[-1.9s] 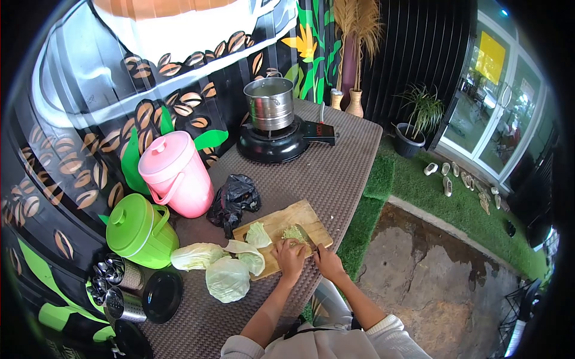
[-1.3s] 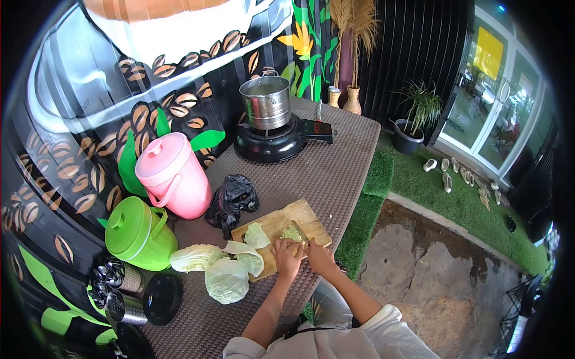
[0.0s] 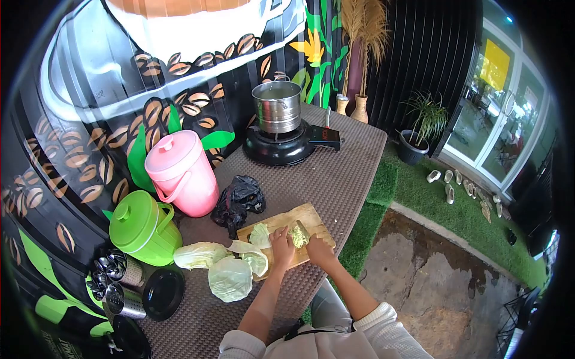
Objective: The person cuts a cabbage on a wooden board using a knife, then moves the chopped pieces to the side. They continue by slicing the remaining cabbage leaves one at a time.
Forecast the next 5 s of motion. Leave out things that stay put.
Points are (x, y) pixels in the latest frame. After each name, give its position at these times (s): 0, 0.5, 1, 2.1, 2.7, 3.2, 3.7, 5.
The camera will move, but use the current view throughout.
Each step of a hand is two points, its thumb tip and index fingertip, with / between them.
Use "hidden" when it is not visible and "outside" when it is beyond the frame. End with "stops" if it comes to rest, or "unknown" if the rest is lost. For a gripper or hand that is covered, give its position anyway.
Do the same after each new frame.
right hand: (310, 247)/(314, 241) (306, 250)/(312, 245) (303, 254)/(310, 248) (300, 256)/(309, 249) (302, 255)/(307, 250) (301, 258)/(306, 252) (309, 255)/(313, 249) (311, 242)/(314, 238)

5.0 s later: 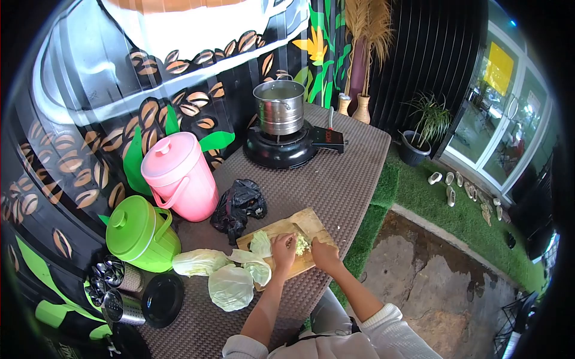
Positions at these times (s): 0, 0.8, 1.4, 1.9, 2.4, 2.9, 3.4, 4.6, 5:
black-handled kitchen knife: (306, 239) (307, 244) (305, 245) (303, 247) (302, 249) (299, 250) (298, 240) (300, 252) (308, 253)
left hand: (294, 239)/(294, 235) (289, 250)/(291, 243) (290, 251)/(291, 245) (296, 252)/(296, 250) (296, 252)/(296, 250) (293, 250)/(293, 247) (288, 243)/(288, 237) (292, 249)/(292, 245) (310, 268)/(311, 255)
right hand: (313, 250)/(317, 246) (310, 259)/(315, 255) (307, 259)/(312, 251) (305, 263)/(308, 254) (305, 266)/(310, 259) (302, 271)/(308, 265) (301, 254)/(303, 249) (302, 260)/(306, 257) (311, 261)/(314, 269)

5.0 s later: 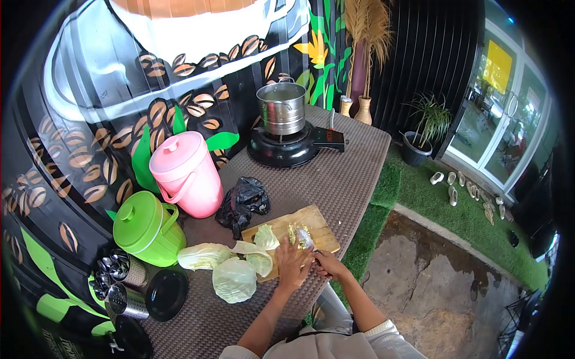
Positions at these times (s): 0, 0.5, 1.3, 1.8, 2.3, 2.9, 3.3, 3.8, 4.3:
black-handled kitchen knife: (309, 245) (315, 251) (312, 247) (316, 248) (324, 250) (319, 251) (314, 252) (317, 246) (304, 253)
curved cabbage leaf with white rib: (257, 256) (257, 256) (257, 256) (257, 256) (257, 256) (257, 256) (257, 256) (257, 256) (260, 267)
left hand: (311, 260)/(313, 246) (307, 244)/(303, 233) (300, 246)/(299, 238) (316, 250)/(314, 242) (306, 242)/(303, 235) (292, 243)/(293, 241) (293, 244)/(294, 243) (275, 247)/(271, 240) (265, 250)/(267, 240)
right hand: (313, 253)/(316, 261) (317, 257)/(320, 265) (320, 255)/(327, 252) (322, 257)/(329, 255) (331, 260)/(339, 258) (326, 259)/(333, 259) (318, 258)/(325, 260) (318, 254)/(325, 255) (306, 259)/(313, 260)

